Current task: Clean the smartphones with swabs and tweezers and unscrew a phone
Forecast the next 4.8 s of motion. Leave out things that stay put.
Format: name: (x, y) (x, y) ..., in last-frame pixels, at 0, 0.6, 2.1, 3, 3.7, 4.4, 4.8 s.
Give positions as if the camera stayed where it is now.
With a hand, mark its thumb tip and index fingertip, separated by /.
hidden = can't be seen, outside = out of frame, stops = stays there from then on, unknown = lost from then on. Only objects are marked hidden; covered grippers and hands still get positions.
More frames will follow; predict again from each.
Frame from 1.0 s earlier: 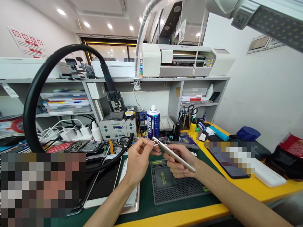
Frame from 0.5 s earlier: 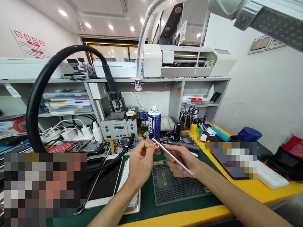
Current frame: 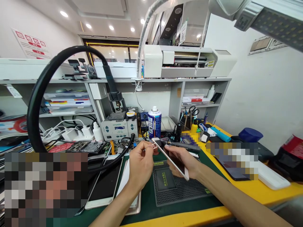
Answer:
white smartphone: (170, 158) (168, 157) (173, 157) (175, 161) (161, 153) (167, 158) (164, 155)
long metal tweezers: hidden hidden hidden hidden (181, 165) (199, 136) (197, 147)
left hand: (151, 145)/(156, 151) (150, 143)/(154, 151) (161, 145)/(168, 141) (163, 146)/(169, 144) (160, 142)/(157, 137) (165, 147)/(160, 142) (168, 149)/(159, 142)
right hand: (164, 146)/(168, 157) (165, 144)/(161, 154) (166, 145)/(170, 159) (166, 146)/(170, 163) (180, 162)/(190, 163) (189, 139)/(191, 140) (183, 146)/(183, 145)

